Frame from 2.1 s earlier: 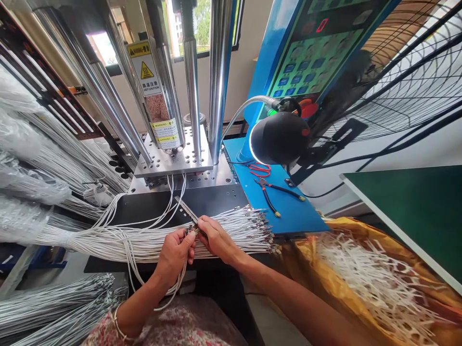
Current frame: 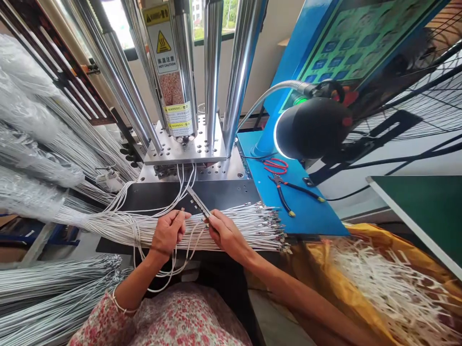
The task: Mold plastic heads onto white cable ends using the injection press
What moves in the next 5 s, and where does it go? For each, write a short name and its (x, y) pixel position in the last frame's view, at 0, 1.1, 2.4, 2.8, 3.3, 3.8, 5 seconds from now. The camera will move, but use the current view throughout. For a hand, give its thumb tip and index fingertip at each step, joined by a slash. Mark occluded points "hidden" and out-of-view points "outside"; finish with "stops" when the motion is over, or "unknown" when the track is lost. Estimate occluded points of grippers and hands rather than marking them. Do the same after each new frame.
metal connector holder bar: (200, 204) (195, 214) (200, 209) (217, 207) (213, 202) stops
metal connector holder bar: hidden (185, 152) (185, 152) (185, 152) (187, 154) (188, 155) (213, 192)
small bunch of white cables: (189, 240) (190, 244) (194, 240) (212, 236) (213, 228) stops
small bunch of white cables: (185, 183) (185, 183) (185, 183) (185, 183) (179, 178) (174, 226) (183, 244)
left hand: (188, 212)/(192, 220) (192, 217)/(196, 225) (196, 209)/(197, 219) (174, 163)/(178, 172) (187, 170)/(194, 175) (190, 216)/(196, 235) (184, 246)/(193, 257)
right hand: (208, 215)/(210, 226) (209, 223)/(214, 236) (215, 221)/(219, 234) (230, 218)/(241, 230) unknown

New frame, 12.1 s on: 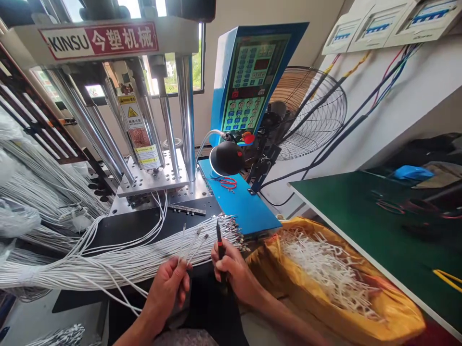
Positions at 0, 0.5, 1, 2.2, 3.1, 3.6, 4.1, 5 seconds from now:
black and red cutting pliers: (220, 250) (193, 269) (187, 261) (177, 281) (175, 295) (176, 310) (210, 319) (179, 296)
small bunch of white cables: (180, 261) (170, 275) (159, 273) (145, 270) (144, 273) (142, 291) (133, 289) (141, 296)
left hand: (188, 258)/(191, 269) (174, 277)/(180, 291) (163, 271)/(169, 277) (152, 259)/(155, 271) (152, 263)/(156, 276) (156, 286)/(149, 308) (139, 281)/(146, 287) (154, 286)/(158, 293)
right hand: (216, 259)/(217, 256) (186, 268)/(183, 268) (172, 261)/(177, 268) (165, 290)/(167, 289) (166, 304)/(170, 308) (169, 326)/(181, 332) (209, 331)/(212, 326) (184, 296)/(179, 286)

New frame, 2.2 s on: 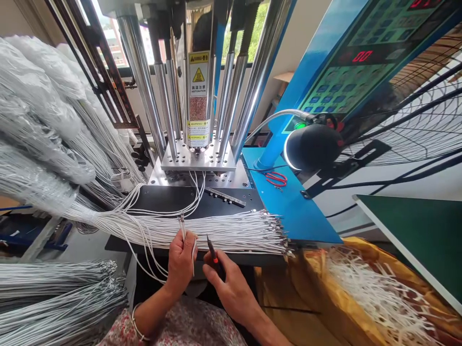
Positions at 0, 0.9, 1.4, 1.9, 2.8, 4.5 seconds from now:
black and red cutting pliers: (215, 259) (210, 271) (216, 286) (247, 305) (211, 272) hidden
small bunch of white cables: (185, 240) (185, 243) (184, 258) (173, 253) (182, 262) (185, 269)
left hand: (193, 233)/(194, 244) (194, 237)/(194, 249) (197, 258)/(189, 274) (181, 249)/(184, 255) (196, 257)/(196, 264) (197, 267)/(200, 281)
right hand: (205, 264)/(204, 264) (203, 276)/(205, 280) (214, 300)/(221, 307) (249, 317)/(249, 312) (217, 273)/(213, 263) unknown

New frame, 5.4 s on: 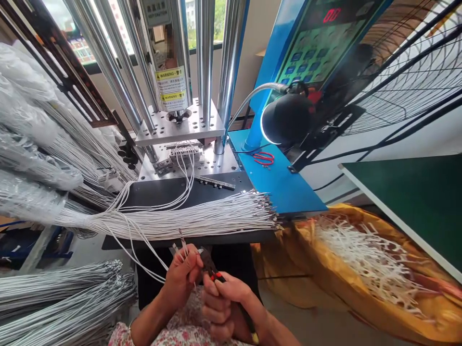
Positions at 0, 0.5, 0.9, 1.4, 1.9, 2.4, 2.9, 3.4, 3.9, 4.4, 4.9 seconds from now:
black and red cutting pliers: (213, 273) (216, 262) (215, 262) (220, 274) (216, 265) (217, 266) (227, 253) (213, 249) (212, 251) (215, 249) (214, 262)
left hand: (194, 251)/(199, 265) (196, 243)/(202, 257) (197, 246)/(201, 260) (197, 252)/(199, 267) (201, 252)/(202, 266) (201, 255)/(203, 267) (200, 253)/(202, 262) (201, 253)/(203, 251) (197, 244)/(192, 249) (201, 251)/(204, 251) (195, 247)/(195, 246)
right hand: (222, 285)/(218, 295) (213, 271)/(212, 267) (216, 269)/(214, 271) (220, 289)/(226, 294) (217, 275)/(214, 272) (220, 273)/(220, 277) (218, 259)/(214, 256) (206, 253)/(207, 256) (203, 257)/(204, 257) (205, 258)/(206, 258) (210, 263)/(208, 261)

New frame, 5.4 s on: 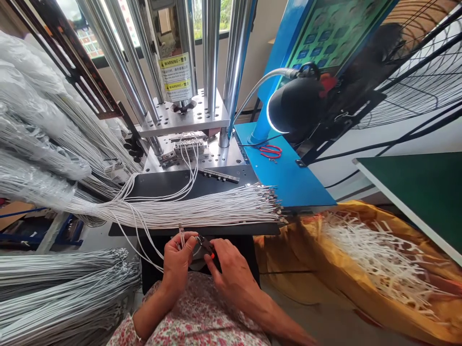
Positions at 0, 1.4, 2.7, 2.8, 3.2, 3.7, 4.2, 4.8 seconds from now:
black and red cutting pliers: (211, 252) (214, 239) (217, 252) (216, 253) (225, 268) (239, 255) (231, 248) (244, 215)
small bunch of white cables: (183, 242) (185, 246) (192, 247) (192, 247) (191, 249) (191, 248) (188, 241) (212, 233)
left hand: (195, 237)/(195, 235) (199, 242)/(199, 244) (208, 245)/(206, 248) (208, 244)/(206, 251) (207, 249)/(206, 260) (206, 244)/(205, 256) (201, 244)/(197, 246) (220, 236)/(218, 249)
right hand: (210, 256)/(208, 253) (203, 242)/(204, 248) (226, 258)/(221, 261) (223, 259)/(220, 262) (221, 280)/(218, 288) (229, 256)/(224, 250) (218, 249)/(222, 257) (233, 206)/(230, 212)

